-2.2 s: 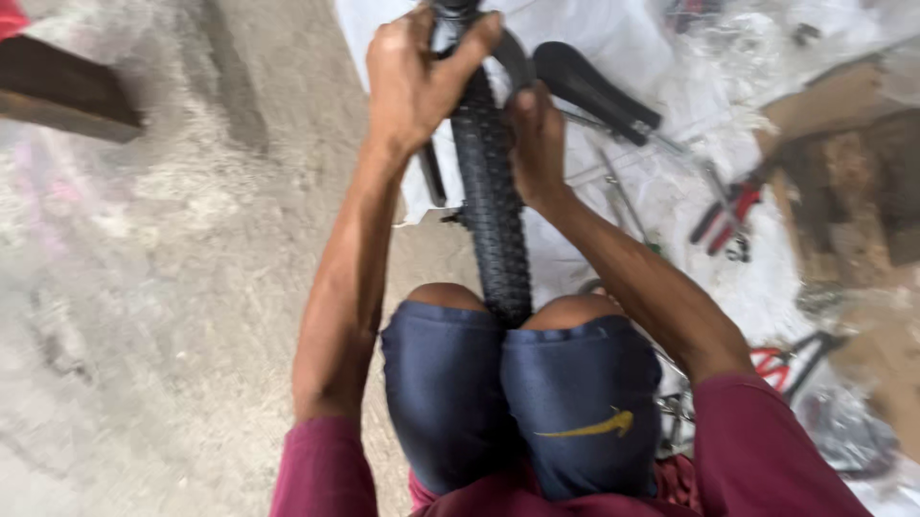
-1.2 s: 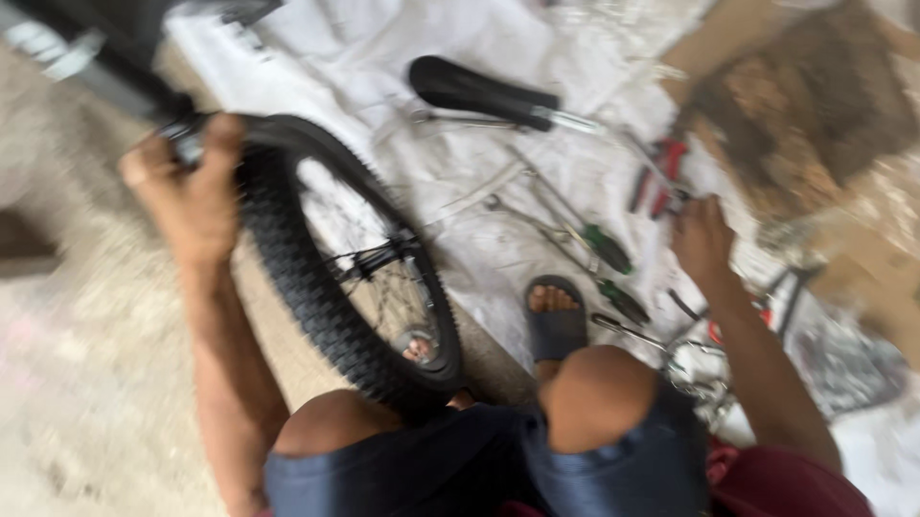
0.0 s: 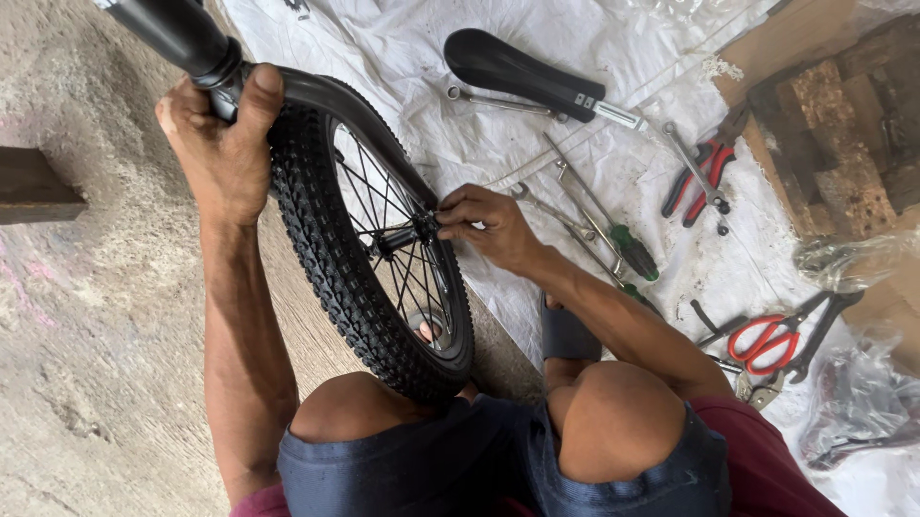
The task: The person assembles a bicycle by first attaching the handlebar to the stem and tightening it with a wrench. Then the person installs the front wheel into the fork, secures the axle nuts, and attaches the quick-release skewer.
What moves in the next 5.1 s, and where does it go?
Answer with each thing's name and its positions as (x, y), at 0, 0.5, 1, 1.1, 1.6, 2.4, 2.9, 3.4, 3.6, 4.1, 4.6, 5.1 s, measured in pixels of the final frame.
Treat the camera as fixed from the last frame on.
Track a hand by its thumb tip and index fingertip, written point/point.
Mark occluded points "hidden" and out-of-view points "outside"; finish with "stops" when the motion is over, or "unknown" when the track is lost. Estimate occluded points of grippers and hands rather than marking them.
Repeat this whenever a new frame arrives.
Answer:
small metal axle nut: (723, 228) (723, 228) (725, 225) (689, 222) (467, 209) (455, 212) (447, 219) (451, 216) (446, 219) (449, 218) (453, 215) (445, 217)
left hand: (267, 79)/(244, 121) (247, 83)/(249, 115) (265, 72)/(241, 104) (275, 70)/(263, 87) (300, 52)/(295, 60) (308, 49)/(301, 55) (310, 47)/(305, 71) (307, 50)/(304, 54) (302, 53)/(296, 58) stops
right hand: (436, 233)/(436, 222) (425, 231)/(422, 217) (729, 227)/(742, 209) (724, 226)/(726, 215) (488, 211)/(483, 197) (466, 204)/(463, 204) (459, 217)/(455, 205) (453, 192)/(469, 215) (454, 199)/(474, 223) (457, 203)/(464, 207) (462, 190)/(463, 194) (477, 204)/(457, 196)

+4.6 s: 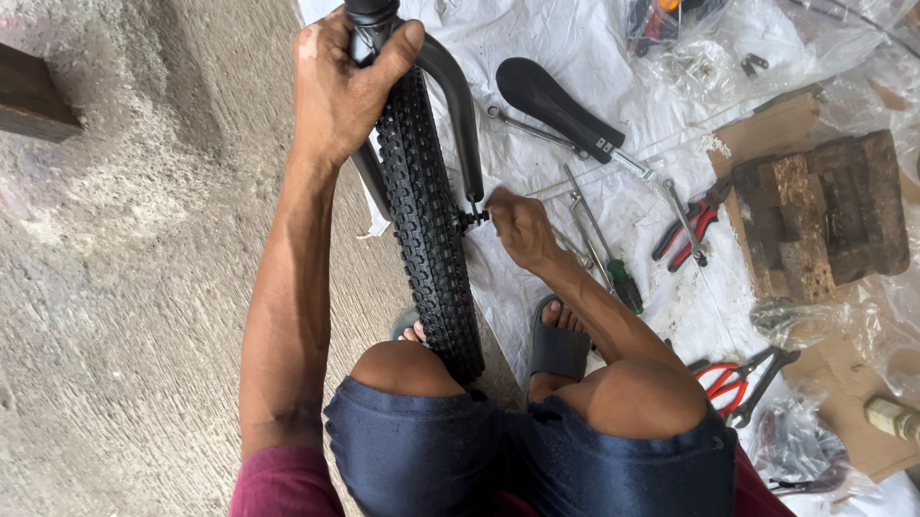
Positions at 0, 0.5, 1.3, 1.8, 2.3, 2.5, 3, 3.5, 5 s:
left hand: (420, 30)/(404, 35) (419, 27)/(403, 33) (406, 32)/(389, 38) (409, 36)/(390, 44) (412, 35)/(394, 40) (403, 37)/(387, 47) (386, 62)/(323, 2) (402, 56)/(358, 18) (419, 238)/(413, 232)
right hand: (494, 196)/(486, 203) (509, 210)/(483, 203) (476, 206)/(486, 232) (480, 213)/(482, 215) (481, 201)/(490, 214) (502, 194)/(499, 206) (705, 261)/(714, 247) (691, 239)/(702, 238) (336, 167)/(338, 157)

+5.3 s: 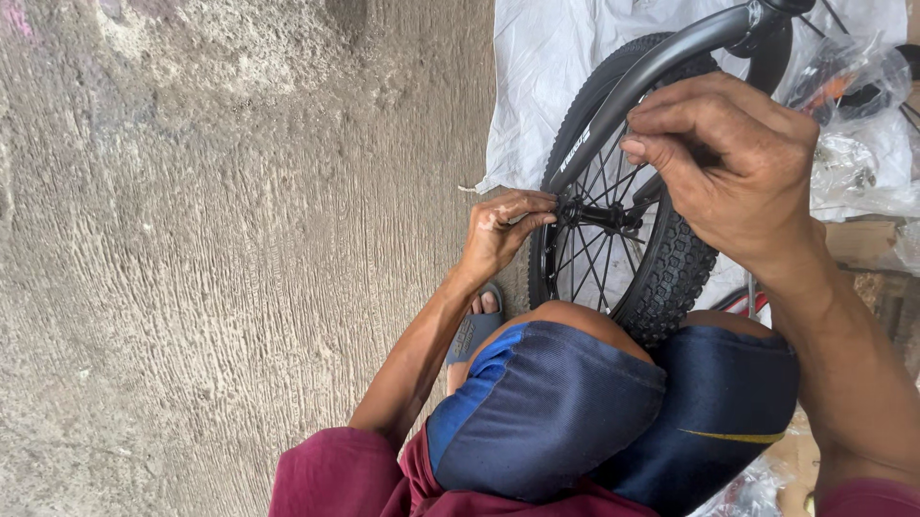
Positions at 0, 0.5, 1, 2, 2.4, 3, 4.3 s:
small metal axle nut: hidden hidden (622, 157) (560, 208) stops
left hand: (550, 219)/(554, 207) (544, 216)/(549, 203) (577, 160)/(580, 143) (537, 217)/(538, 208) (531, 215)/(529, 206) (537, 217)/(530, 200) (523, 212)/(518, 207)
right hand: (628, 131)/(645, 125) (629, 133)/(642, 124) (601, 172)/(610, 154) (610, 156)/(620, 140) (606, 156)/(617, 138) (609, 155)/(620, 137) (649, 306)/(653, 295)

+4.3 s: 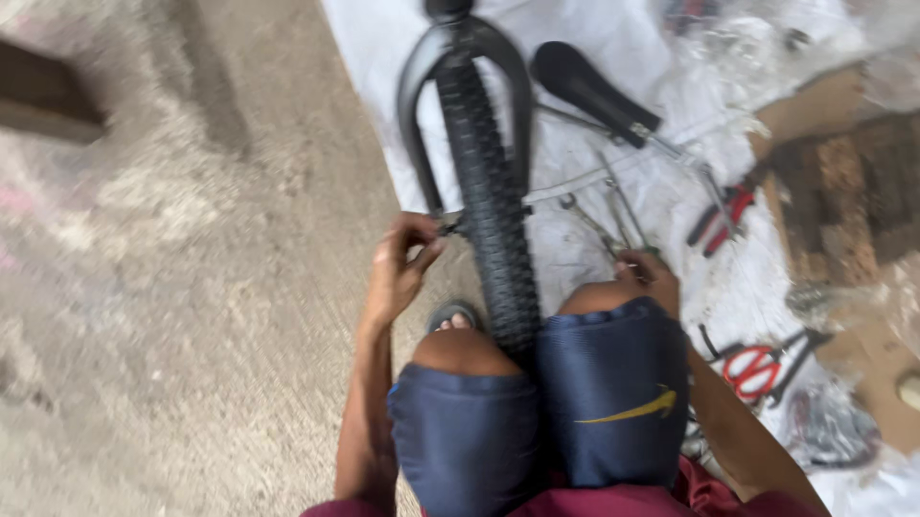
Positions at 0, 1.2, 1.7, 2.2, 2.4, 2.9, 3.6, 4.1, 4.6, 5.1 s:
long silver offset ring wrench: (621, 224) (643, 240) (663, 228) (557, 256) (549, 253) (573, 250) (588, 258) (564, 250) (571, 277) (562, 255)
left hand: (437, 236)/(433, 232) (390, 224)/(392, 218) (401, 218)/(398, 211) (422, 68)/(414, 50) (432, 69)/(423, 57) (413, 67)/(406, 52) (384, 70)/(421, 80) (367, 71)/(449, 96) (367, 64)/(446, 93) (399, 115)/(420, 140)
right hand: (619, 261)/(620, 248) (632, 221)/(634, 210) (643, 203)/(650, 191) (536, 225)/(536, 208) (529, 218)/(534, 198) (537, 230)/(551, 247) (538, 236)/(537, 248) (531, 224)/(542, 191) (541, 230)/(544, 219) (526, 224)/(537, 193)

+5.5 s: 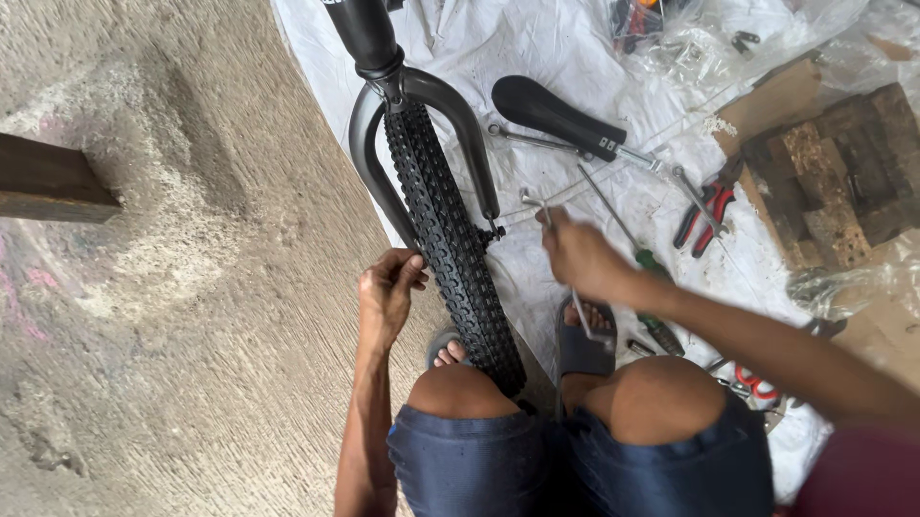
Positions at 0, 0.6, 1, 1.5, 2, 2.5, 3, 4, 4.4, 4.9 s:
long silver offset ring wrench: (565, 267) (574, 263) (544, 269) (544, 272) (565, 279) (559, 272) (543, 273) (539, 266) (562, 274) (550, 300)
right hand: (539, 239)/(538, 234) (529, 234)/(528, 252) (509, 250)/(517, 229) (515, 253)/(521, 225) (531, 238)/(537, 231) (513, 255)/(519, 259) (509, 252)/(514, 229) (504, 243)/(504, 210) (531, 229)/(541, 222) (511, 242)/(520, 250)

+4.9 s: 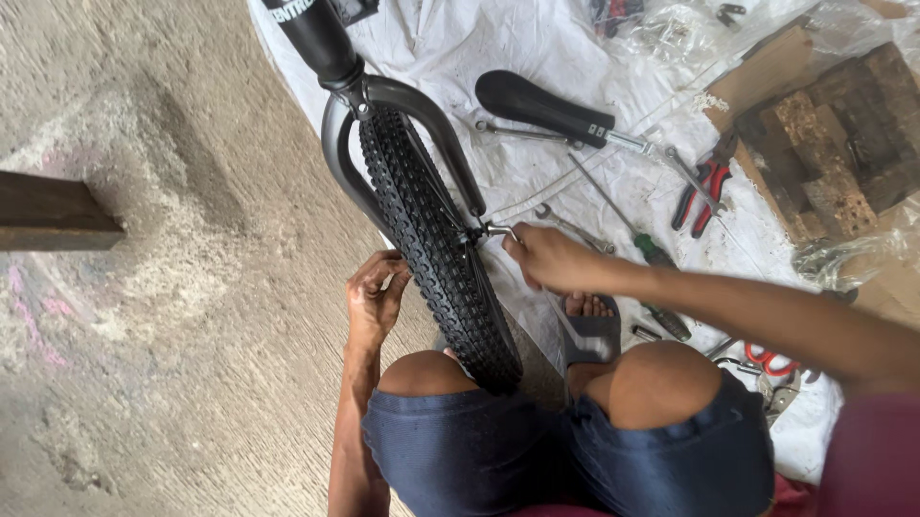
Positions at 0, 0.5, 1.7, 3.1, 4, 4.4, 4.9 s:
long silver offset ring wrench: (548, 292) (530, 258) (537, 256) (528, 265) (541, 295) (531, 268) (553, 276)
left hand: (421, 254)/(418, 250) (418, 255)/(417, 255) (383, 235)/(405, 233) (414, 262)/(413, 259) stops
right hand: (504, 236)/(515, 244) (502, 235)/(494, 204) (496, 240)/(501, 206) (505, 239)/(504, 216) (491, 245)/(496, 235) (499, 245)/(497, 220) (512, 231)/(514, 225)

